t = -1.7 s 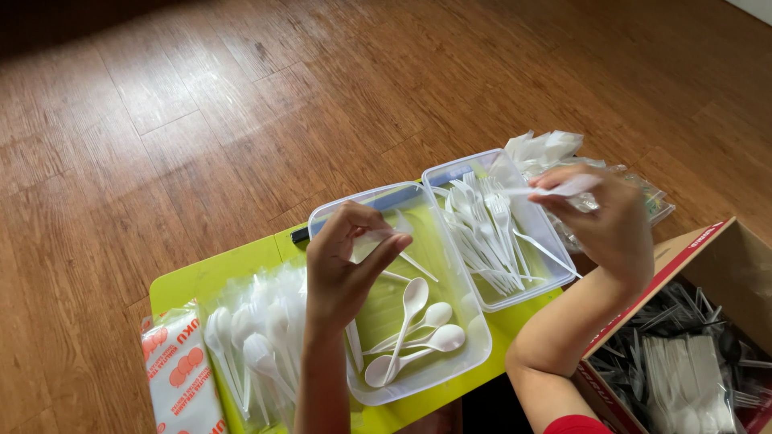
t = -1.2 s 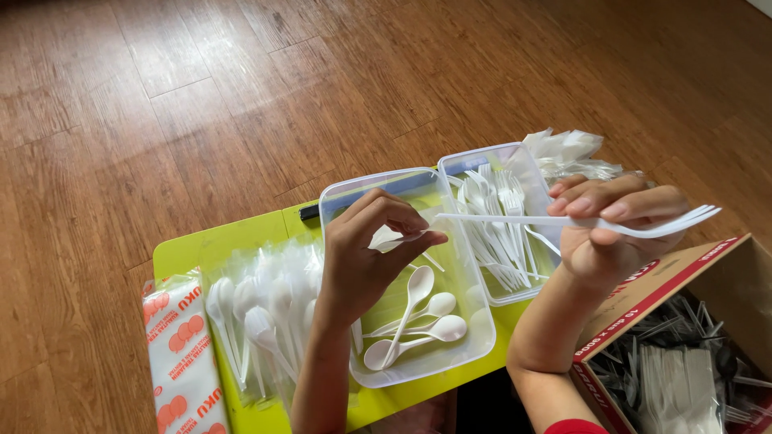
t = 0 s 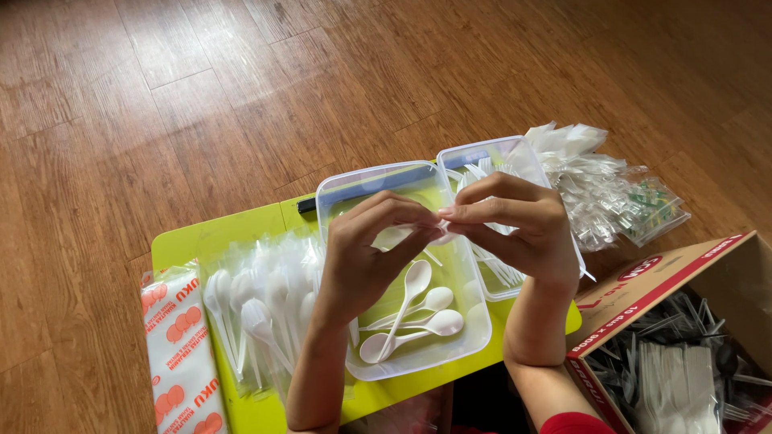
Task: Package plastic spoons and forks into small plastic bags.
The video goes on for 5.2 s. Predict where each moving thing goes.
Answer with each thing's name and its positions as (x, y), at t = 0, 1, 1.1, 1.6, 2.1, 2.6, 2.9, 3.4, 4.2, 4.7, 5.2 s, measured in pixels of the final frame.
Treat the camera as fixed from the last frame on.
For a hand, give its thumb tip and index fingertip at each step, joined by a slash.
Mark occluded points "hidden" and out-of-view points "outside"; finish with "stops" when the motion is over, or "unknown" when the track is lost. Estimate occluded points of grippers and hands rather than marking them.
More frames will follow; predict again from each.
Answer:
small clear plastic bag: (404, 237) (379, 228) (382, 228) (391, 219) (399, 225) (417, 230) (422, 233) (421, 245) (423, 257) (418, 242) (407, 244)
white plastic fork: (432, 227) (388, 227) (390, 226) (400, 212) (415, 216) (429, 226) (426, 230) (424, 249) (423, 263) (415, 260) (404, 262)
white plastic spoon: (414, 310) (394, 308) (399, 307) (476, 239) (619, 76) (614, 185) (571, 213) (523, 227) (460, 215) (423, 225) (402, 238)
left hand: (436, 228)/(436, 222) (394, 202)/(387, 186) (394, 201)/(387, 185) (399, 201)/(391, 189) (427, 219)/(411, 210) (444, 234)/(428, 222) (446, 234)/(430, 225) (431, 228)/(430, 220) (440, 232)/(439, 205) (441, 235)/(430, 194) (438, 231)/(427, 190)
right hand: (450, 225)/(444, 214) (412, 304)/(405, 299) (418, 301)/(409, 296) (521, 264)/(528, 246) (616, 215)/(599, 168) (484, 208)/(496, 197) (456, 215)/(468, 209) (446, 225)/(444, 198) (480, 215)/(511, 179) (430, 231)/(446, 198) (410, 247)/(422, 230)

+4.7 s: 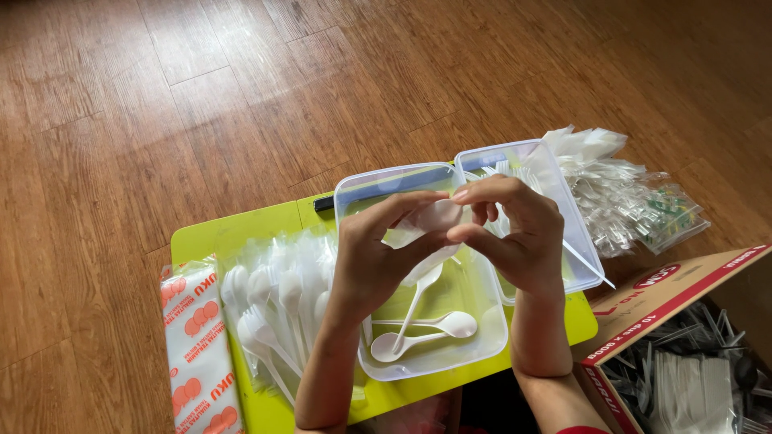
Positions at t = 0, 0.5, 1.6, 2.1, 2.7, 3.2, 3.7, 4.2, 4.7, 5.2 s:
small clear plastic bag: (428, 241) (416, 243) (188, 251) (209, 338) (190, 356) stops
white plastic fork: (425, 259) (413, 261) (225, 245) (222, 343) (213, 354) (206, 364) stops
white plastic spoon: (434, 224) (413, 237) (211, 261) (201, 332) (201, 343) stops
small clear plastic bag: hidden hidden hidden hidden hidden hidden hidden outside outside (380, 256)
left hand: (452, 235)/(441, 193) (449, 230)/(439, 189) (219, 276)/(204, 287) (199, 322)/(190, 310) (219, 321)/(197, 315) outside outside outside outside (382, 241)/(366, 229)
right hand: (441, 230)/(458, 197) (420, 246)/(432, 229) (508, 182)/(549, 157) unknown

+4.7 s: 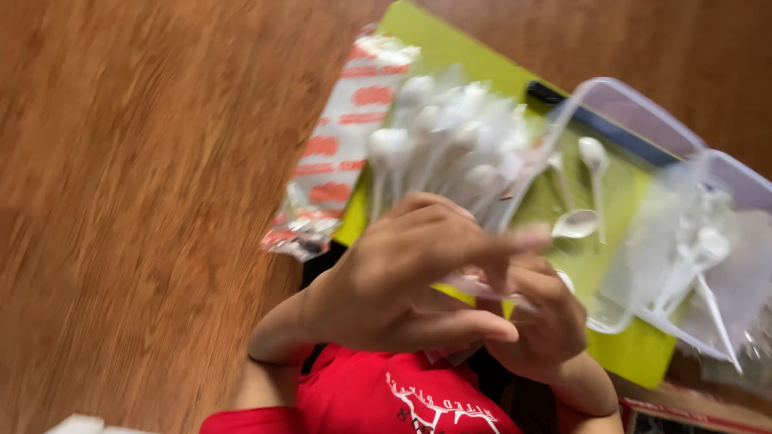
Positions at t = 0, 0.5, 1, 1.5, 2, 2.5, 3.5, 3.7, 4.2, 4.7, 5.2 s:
small clear plastic bag: (482, 287) outside outside outside outside outside outside outside outside (771, 222) outside
white plastic fork: hidden hidden (737, 266) outside outside outside outside outside outside outside outside
white plastic spoon: (569, 225) (569, 225) (569, 225) (569, 225) (569, 225) (569, 225) (569, 225) (569, 225) (569, 225) (569, 225) (515, 287)
left hand: (503, 327)/(534, 235) outside outside outside outside outside outside outside outside outside outside
right hand: (483, 310)/(494, 274) (759, 255)/outside (697, 295)/(704, 283) outside outside outside outside outside outside (537, 291)/(523, 246) (549, 301)/(541, 295)

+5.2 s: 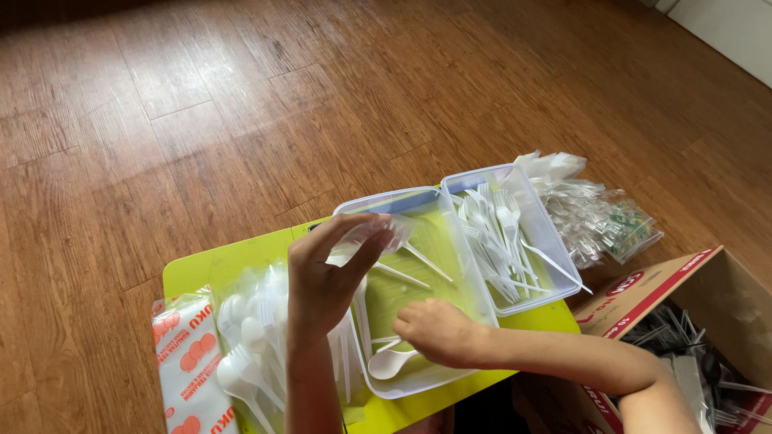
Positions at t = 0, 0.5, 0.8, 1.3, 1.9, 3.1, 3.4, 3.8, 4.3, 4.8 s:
small clear plastic bag: (376, 239) (367, 233) (377, 239) (394, 248) (403, 254) (425, 273) (418, 266) (419, 268) (411, 267) (406, 265)
white plastic fork: (372, 241) (366, 237) (372, 243) (392, 250) (400, 257) (421, 276) (415, 269) (417, 270) hidden hidden
white plastic spoon: (392, 344) (488, 259) (614, 225) (576, 200) (570, 218) (488, 232) (527, 223) (484, 240) (444, 254) (425, 254)
left hand: (385, 235)/(384, 224) (372, 229)/(368, 220) (384, 234)/(382, 226) (411, 247)/(412, 238) (429, 259)/(423, 244) (435, 267)/(442, 245) (437, 267)/(442, 241) (428, 269)/(436, 247) (426, 275)/(435, 246) (425, 275)/(432, 239)
right hand: (420, 330)/(411, 333) (513, 286)/(488, 279) (618, 280)/(622, 228) (504, 231)/(556, 194) (500, 234)/(542, 213) (449, 247)/(446, 241) (493, 237)/(481, 227) (445, 263)/(437, 224) (449, 270)/(463, 235) (414, 264)/(431, 255)

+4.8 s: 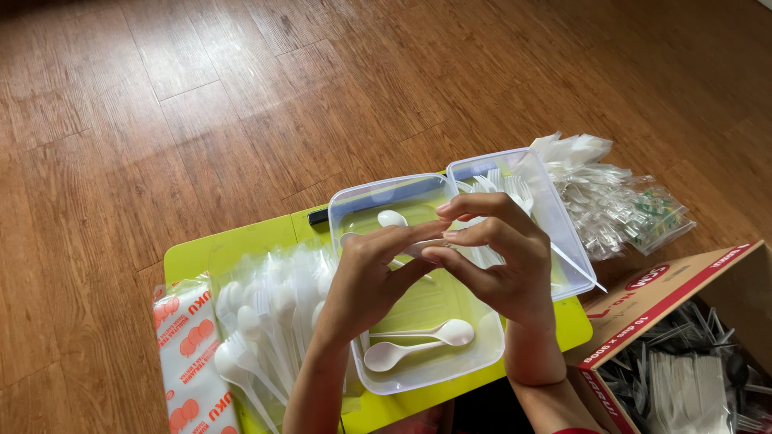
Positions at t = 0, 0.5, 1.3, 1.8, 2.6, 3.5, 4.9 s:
small clear plastic bag: (416, 250) (410, 244) (411, 240) (429, 253) (441, 246) (454, 238) (374, 243)
white plastic fork: hidden hidden (408, 246) (429, 258) (444, 247) (469, 238) (376, 263)
white plastic spoon: (422, 247) (410, 244) (408, 240) (423, 246) (434, 247) (449, 238) (377, 247)
left hand: (437, 260)/(445, 222) (436, 248)/(442, 213) (435, 242)/(437, 200) (447, 257)/(439, 207) (436, 261)/(437, 235) (443, 275)/(435, 237) (322, 287)/(321, 285)
right hand: (424, 248)/(443, 239) (431, 243)/(426, 242) (428, 246)/(427, 237) (463, 234)/(461, 238) (461, 248)/(466, 233) (493, 219)/(506, 214) (446, 222)/(458, 206)

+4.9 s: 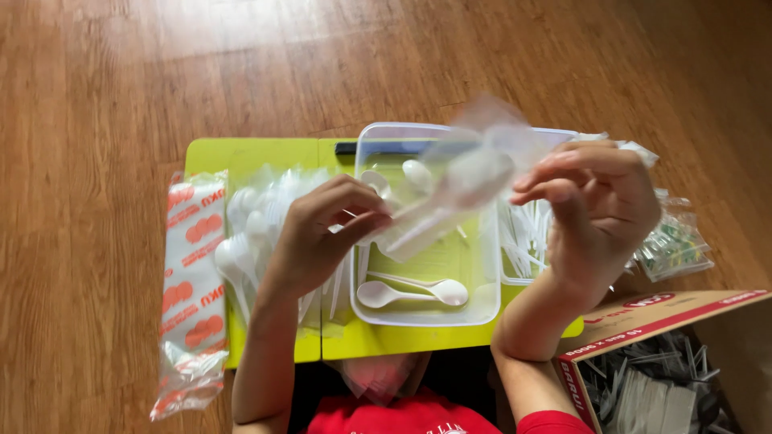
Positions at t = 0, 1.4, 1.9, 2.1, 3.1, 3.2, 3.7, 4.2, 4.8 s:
small clear plastic bag: (452, 187) (249, 241) stops
white plastic fork: (449, 207) (258, 241) stops
white plastic spoon: (452, 193) (240, 242) stops
small clear plastic bag: hidden hidden hidden (216, 325) (184, 375) (171, 382) (386, 238) (470, 186) (455, 160)
white plastic fork: hidden hidden hidden hidden hidden hidden hidden (543, 183) (607, 168)
left hand: (385, 218)/(384, 216) (252, 291)/(257, 273) (227, 344)/(222, 332) (229, 334)/(223, 317) (177, 399)/(174, 385) (167, 401)/(165, 357) (368, 205)/(368, 189) (479, 165)/(455, 168) (465, 147)/(469, 136)
right hand: (551, 178)/(562, 168) (348, 362)/(339, 350) (281, 381)/(235, 367) (273, 365)/(238, 349) (270, 346)/(258, 331) (271, 360)/(256, 349) (521, 184)/(531, 171) (528, 212)/(533, 200) (595, 186)/(600, 177)

